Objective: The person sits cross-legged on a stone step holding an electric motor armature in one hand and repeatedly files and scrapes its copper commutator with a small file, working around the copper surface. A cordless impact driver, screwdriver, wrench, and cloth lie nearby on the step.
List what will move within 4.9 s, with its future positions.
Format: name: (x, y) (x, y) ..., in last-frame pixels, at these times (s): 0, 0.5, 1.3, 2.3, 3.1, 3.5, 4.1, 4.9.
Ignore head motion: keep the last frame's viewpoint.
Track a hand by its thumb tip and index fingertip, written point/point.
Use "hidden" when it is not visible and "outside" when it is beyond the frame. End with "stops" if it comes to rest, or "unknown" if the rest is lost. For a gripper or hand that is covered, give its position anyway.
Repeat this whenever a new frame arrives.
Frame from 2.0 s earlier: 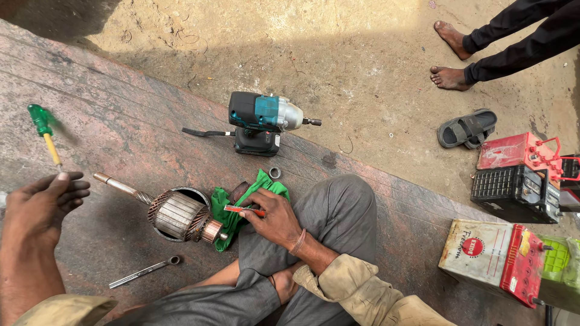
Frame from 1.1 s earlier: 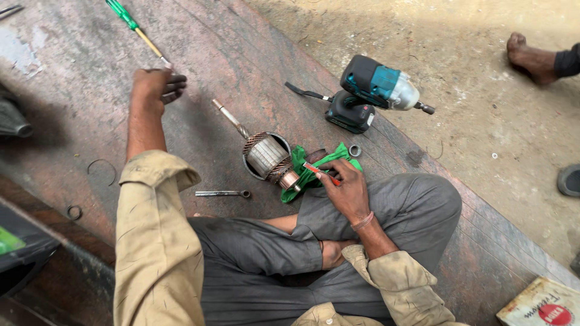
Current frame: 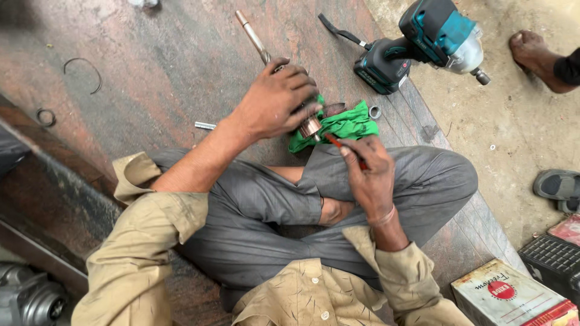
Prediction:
thin red file blade: (345, 151) (337, 150) (328, 160) (326, 160) (325, 153) (325, 155) (324, 159) (325, 148)
left hand: (320, 109)/(315, 93) (320, 102)/(310, 98) (313, 109)/(307, 99) (309, 110)/(302, 100) (309, 113)/(301, 102) (306, 111)/(301, 101) (310, 112)/(300, 100) (305, 107)/(298, 99)
right hand: (343, 149)/(345, 140) (334, 152)/(332, 137) (322, 158)/(318, 149) (321, 159)/(315, 145) (322, 154)/(316, 142) (322, 157)/(315, 143) (321, 159)/(313, 147) (320, 147)/(318, 139)

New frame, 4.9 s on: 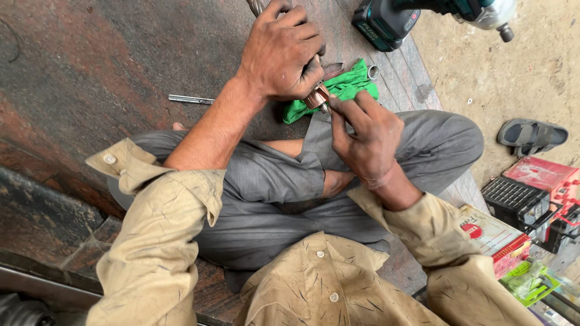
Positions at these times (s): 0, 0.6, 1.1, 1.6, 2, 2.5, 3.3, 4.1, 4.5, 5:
thin red file blade: (342, 114) (341, 119) (348, 124) (348, 122) (344, 128) (344, 120) (340, 132) (347, 126) (350, 127) (343, 126)
left hand: (313, 66)/(304, 55) (312, 69)/(305, 57) (311, 70)/(305, 57) (311, 70)/(307, 57) (313, 73)/(308, 55) (310, 70)/(306, 56) (315, 76)/(308, 57) (311, 70)/(304, 56) (312, 74)/(306, 56) (304, 77)/(308, 54)
right hand: (335, 112)/(335, 104) (333, 117)/(333, 108) (341, 123)/(343, 114) (340, 120)/(341, 109) (333, 116)/(333, 108) (333, 116)/(333, 109) (332, 130)/(326, 113) (334, 124)/(331, 110) stops

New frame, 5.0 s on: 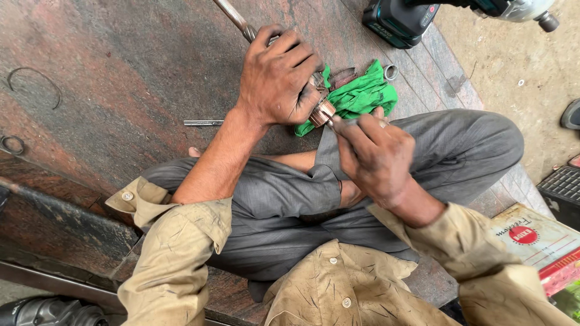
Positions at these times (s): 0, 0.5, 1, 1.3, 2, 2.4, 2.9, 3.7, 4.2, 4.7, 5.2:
thin red file blade: (352, 139) (352, 140) (365, 138) (363, 139) (363, 145) (351, 135) (351, 136) (360, 137) (355, 136) (357, 144) (361, 149)
left hand: (309, 89)/(311, 65) (306, 94)/(314, 68) (310, 100)/(317, 71) stops
right hand: (341, 134)/(339, 127) (342, 137)/(337, 125) (354, 138)/(351, 125) (355, 145)/(347, 130) (350, 151)/(341, 129) (342, 139)/(337, 128) (341, 141)/(336, 125) (347, 134)/(347, 123) (345, 136)/(345, 126) (343, 144)/(340, 131) (344, 146)/(337, 133)

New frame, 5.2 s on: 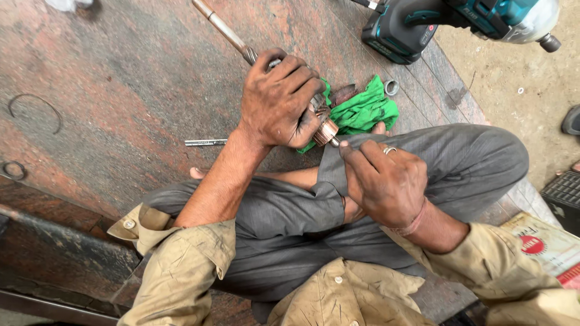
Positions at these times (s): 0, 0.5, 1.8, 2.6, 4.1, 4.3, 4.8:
thin red file blade: (363, 162) (355, 152) (365, 162) (362, 157) (362, 152) (361, 159) (350, 149)
right hand: (346, 159)/(338, 146) (343, 155)/(340, 146) (347, 156)/(342, 147) (346, 152)/(343, 148) (347, 151)/(350, 144) (341, 149)/(344, 145) (338, 145)/(337, 138)

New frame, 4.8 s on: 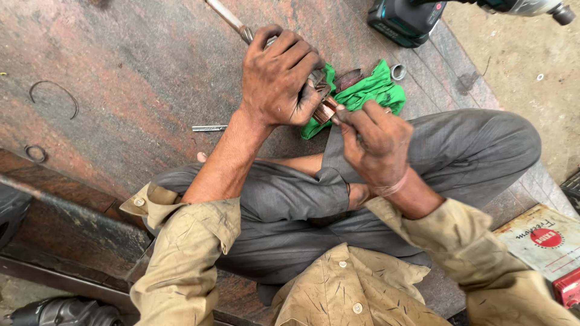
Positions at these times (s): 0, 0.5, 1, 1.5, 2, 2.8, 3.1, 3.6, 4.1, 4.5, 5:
thin red file blade: (353, 127) (364, 132) (363, 121) (359, 126) (380, 133) (361, 137) (362, 140) (365, 138) (359, 142) (361, 131) (389, 120)
left hand: (311, 90)/(314, 65) (311, 92)/(314, 66) (312, 92)/(315, 64) (312, 93)/(314, 65) (320, 87)/(313, 67) (324, 77)/(311, 65) (327, 76)/(314, 61) (320, 78)/(312, 62) (319, 75)/(310, 64) (317, 83)/(310, 62) (312, 91)/(312, 62)
right hand: (341, 123)/(340, 116) (348, 127)/(347, 122) (349, 118)/(349, 111) (349, 130)/(346, 123) (363, 131)/(363, 120) (349, 136)/(341, 123) (354, 141)/(345, 126) (354, 137)/(343, 123) (355, 142)/(342, 118) (356, 131)/(339, 114) (408, 126)/(393, 117)

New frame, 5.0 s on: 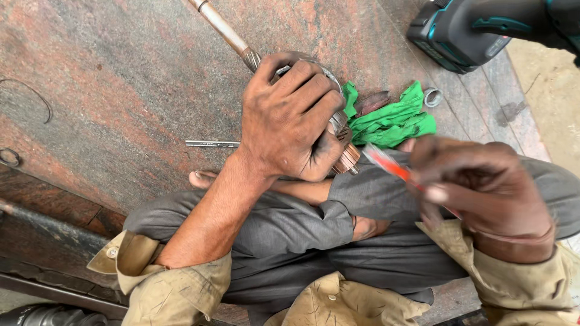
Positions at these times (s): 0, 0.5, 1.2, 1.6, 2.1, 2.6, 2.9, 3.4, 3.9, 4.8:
motor armature with copper commutator: (301, 113) (302, 110) (303, 111) (303, 110) (309, 106) (313, 101) (314, 98) (318, 94) (320, 93) (336, 100)
thin red file blade: (417, 181) (470, 178) (432, 189) (432, 188) (435, 192) (414, 211) (400, 196) (403, 207) (405, 199) (418, 199)
left hand: (328, 134)/(332, 101) (332, 125)/(333, 99) (334, 132)/(340, 93) (333, 138)/(336, 101) (327, 133)/(341, 99) (349, 111)/(348, 77) (360, 108)/(349, 77) (361, 102)/(355, 70) (360, 101)/(357, 69) (365, 58)/(343, 34)
right hand: (439, 193)/(423, 180) (466, 197)/(450, 175) (393, 181)/(396, 166) (392, 180)/(397, 165) (396, 181)/(402, 171) (389, 186)/(392, 181) (383, 176)/(387, 175) (385, 178)/(384, 182) (388, 172)/(393, 175) (399, 176)/(406, 177)

